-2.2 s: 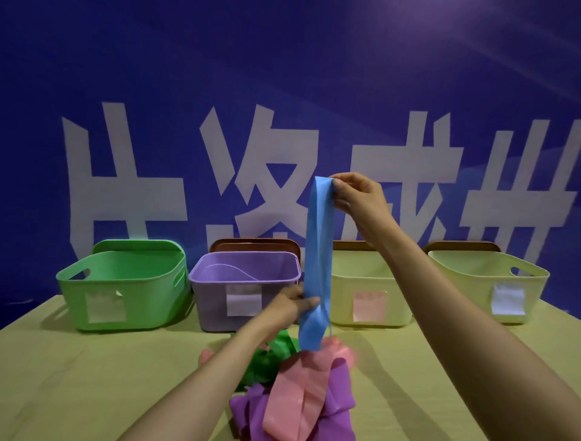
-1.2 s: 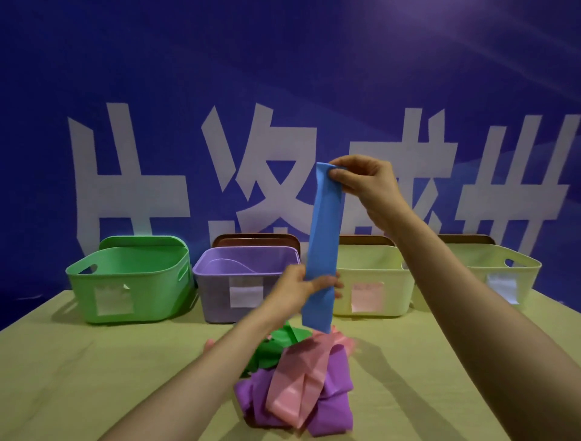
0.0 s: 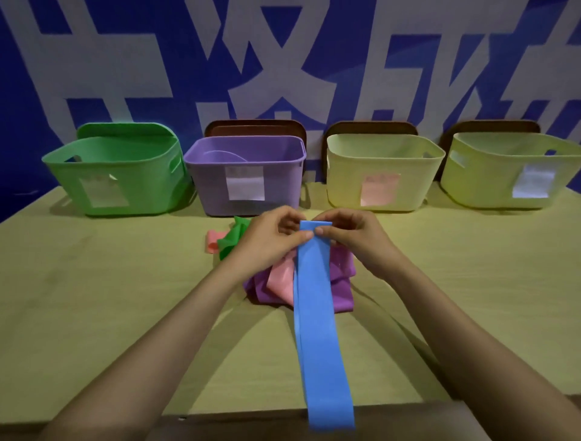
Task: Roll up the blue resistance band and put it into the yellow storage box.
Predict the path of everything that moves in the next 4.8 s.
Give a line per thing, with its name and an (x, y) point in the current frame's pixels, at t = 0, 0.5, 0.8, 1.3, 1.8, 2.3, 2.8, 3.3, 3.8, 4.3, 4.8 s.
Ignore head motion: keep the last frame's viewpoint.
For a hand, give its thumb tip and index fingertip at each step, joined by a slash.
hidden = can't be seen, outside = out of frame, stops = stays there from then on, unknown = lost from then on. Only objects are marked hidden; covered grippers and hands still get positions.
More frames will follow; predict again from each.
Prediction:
blue resistance band: (319, 323) (317, 306) (316, 304) (313, 301) (318, 305) (319, 308) stops
left hand: (311, 234)/(305, 222) (313, 225)/(316, 219) (311, 224)/(314, 221) (309, 219)/(313, 217) (310, 229)/(314, 225) (311, 237)/(314, 229) (312, 231)/(317, 229) (309, 233)/(314, 232) (315, 239)/(316, 228) (319, 243)/(321, 235) (311, 233)/(318, 231)
right hand: (316, 231)/(317, 223) (323, 221)/(319, 212) (320, 224)/(313, 217) (321, 219)/(313, 213) (322, 227)/(316, 220) (321, 233)/(316, 224) (321, 230)/(317, 222) (319, 236)/(315, 224) (321, 234)/(317, 228) (322, 235)/(321, 227) (316, 236)/(317, 229)

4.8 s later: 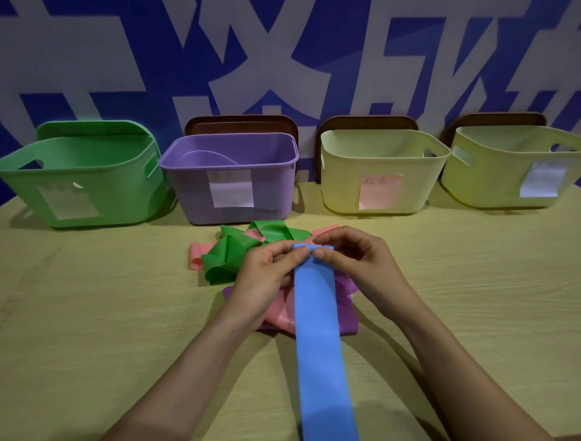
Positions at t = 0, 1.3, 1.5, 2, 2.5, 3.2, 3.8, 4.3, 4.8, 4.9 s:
blue resistance band: (320, 341) (320, 340) (320, 340) (322, 336) (323, 338) (320, 331) (319, 331) (322, 322) (319, 318) (318, 318)
left hand: (308, 250)/(315, 247) (309, 257)/(314, 251) (310, 257)/(313, 249) (315, 261)/(317, 250) (312, 255)/(316, 250) (314, 262)/(316, 255) (310, 254)/(316, 247) (317, 263)/(318, 251) (320, 271)/(314, 254) (319, 270)/(313, 254)

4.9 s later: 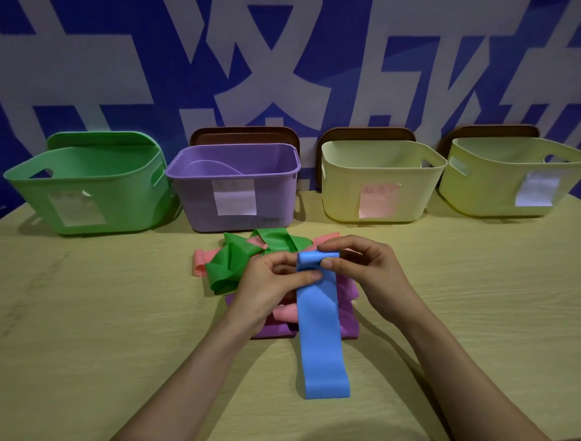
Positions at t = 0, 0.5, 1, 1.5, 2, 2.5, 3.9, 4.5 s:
blue resistance band: (320, 323) (318, 314) (320, 313) (318, 308) (321, 298) (319, 295) (322, 276) (317, 274)
left hand: (321, 276)/(314, 261) (329, 280)/(323, 265) (328, 266)/(327, 259) (309, 248)/(324, 250) (317, 265)/(318, 261) (311, 258)/(314, 253) (318, 266)/(311, 244) (314, 257)/(316, 250)
right hand: (325, 264)/(321, 251) (330, 252)/(324, 239) (324, 263)/(325, 251) (326, 252)/(320, 242) (328, 256)/(323, 241) (326, 265)/(319, 241) (328, 255)/(319, 251) (320, 271)/(320, 251)

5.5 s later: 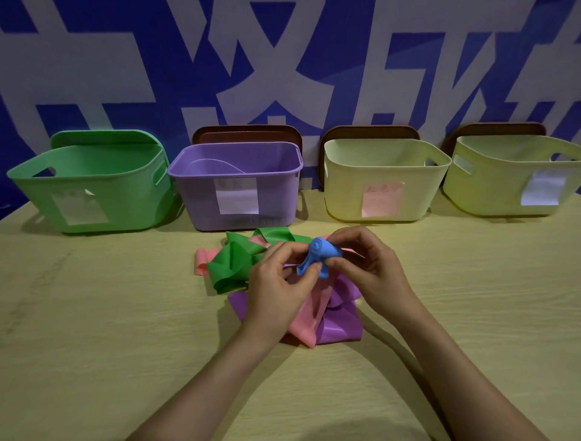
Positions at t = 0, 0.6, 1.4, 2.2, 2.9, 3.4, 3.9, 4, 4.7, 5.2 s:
blue resistance band: (320, 254) (321, 251) (316, 249) (328, 240) (491, 80) outside (492, 167) (488, 172) (476, 185) (478, 183)
left hand: (317, 262)/(316, 248) (310, 252)/(314, 240) (317, 268)/(318, 241) (315, 256)/(319, 239) (456, 115)/(462, 109) (554, 76)/(552, 93) (482, 141)/(469, 164) (474, 148)/(466, 170) (472, 152)/(465, 176) (476, 149)/(466, 172)
right hand: (328, 260)/(329, 243) (326, 262)/(327, 237) (325, 260)/(324, 243) (330, 239)/(326, 228) (474, 99)/(478, 89) (576, 80)/(578, 82) (478, 171)/(494, 169) (475, 174)/(490, 173) (470, 184)/(474, 189) (474, 182)/(478, 188)

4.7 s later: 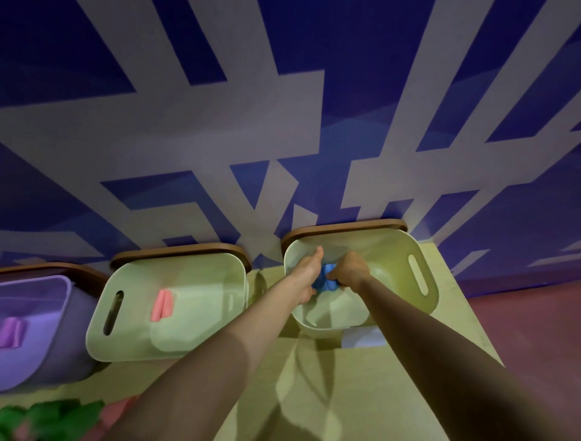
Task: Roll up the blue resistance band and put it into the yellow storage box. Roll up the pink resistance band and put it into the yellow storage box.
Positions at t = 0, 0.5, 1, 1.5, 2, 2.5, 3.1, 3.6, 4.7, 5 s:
blue resistance band: (331, 276) (332, 277) (311, 322) hidden hidden hidden hidden hidden hidden hidden
pink resistance band: (120, 411) (120, 411) (120, 411) (120, 411) (137, 426) (44, 383) (62, 426) outside (57, 359) (37, 372)
left hand: (320, 247)/(321, 265) (322, 247)/(320, 262) (214, 259)/(243, 280) outside outside outside outside outside outside outside
right hand: (326, 275)/(335, 274) (330, 274)/(336, 277) (270, 265)/(271, 264) outside outside outside outside outside outside outside

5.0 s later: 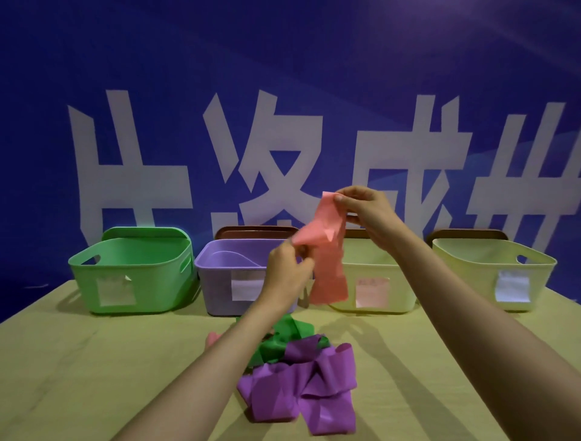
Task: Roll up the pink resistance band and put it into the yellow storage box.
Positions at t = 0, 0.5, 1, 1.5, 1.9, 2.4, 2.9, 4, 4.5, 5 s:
pink resistance band: (327, 246) (333, 252) (336, 261) (335, 250) (332, 243) (341, 270) (335, 249) (342, 269) (319, 432) (320, 427)
left hand: (311, 250)/(312, 243) (298, 271)/(307, 269) (319, 269)/(293, 242) (346, 274)/(343, 266) (318, 286)/(305, 282) (329, 310)/(335, 330) (333, 212)/(322, 201) (340, 267)/(351, 258) (304, 336)/(294, 317) (312, 330)/(315, 323)
right hand: (335, 195)/(332, 196) (360, 188)/(356, 189) (337, 202)/(332, 202) (355, 162)/(347, 159) (354, 177)/(347, 177) (369, 180)/(364, 179) (333, 177)/(324, 174) (342, 178)/(333, 176) (314, 335)/(308, 331) (315, 323)/(311, 319)

